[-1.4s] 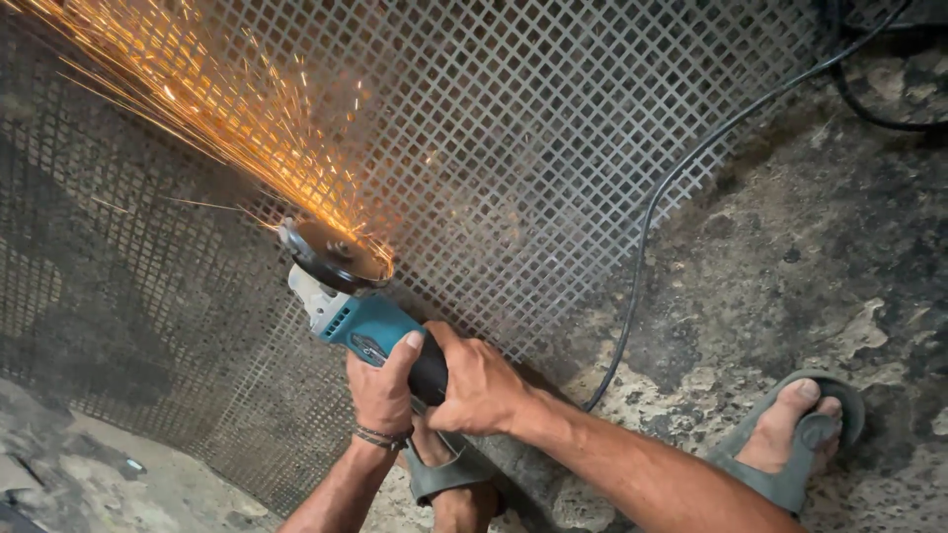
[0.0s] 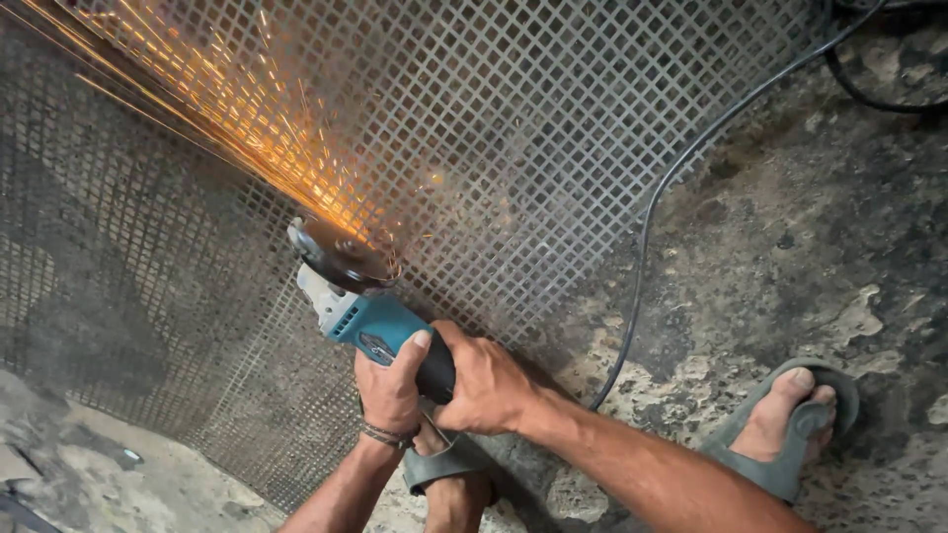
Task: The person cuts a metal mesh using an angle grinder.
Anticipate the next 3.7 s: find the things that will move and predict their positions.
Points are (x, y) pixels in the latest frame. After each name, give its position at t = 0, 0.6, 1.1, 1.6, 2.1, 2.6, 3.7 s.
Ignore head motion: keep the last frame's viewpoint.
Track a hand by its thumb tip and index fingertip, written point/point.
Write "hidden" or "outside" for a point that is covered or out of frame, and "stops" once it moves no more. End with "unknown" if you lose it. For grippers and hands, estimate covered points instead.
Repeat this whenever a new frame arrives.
teal angle grinder: (372, 321) (373, 323) (375, 329) (380, 332) (382, 337) (385, 338) (388, 342)
left hand: (430, 331)/(397, 330) (420, 345)/(403, 335) (422, 349)/(403, 338) (427, 352)/(408, 341) (429, 358)/(413, 350) (431, 359)/(414, 352) (435, 362)/(421, 357)
right hand: (441, 411)/(426, 341) (443, 410)/(435, 342) (447, 412)/(438, 344) (451, 417)/(444, 351) (456, 419)/(443, 351) (453, 421)/(444, 354) (461, 424)/(448, 358)

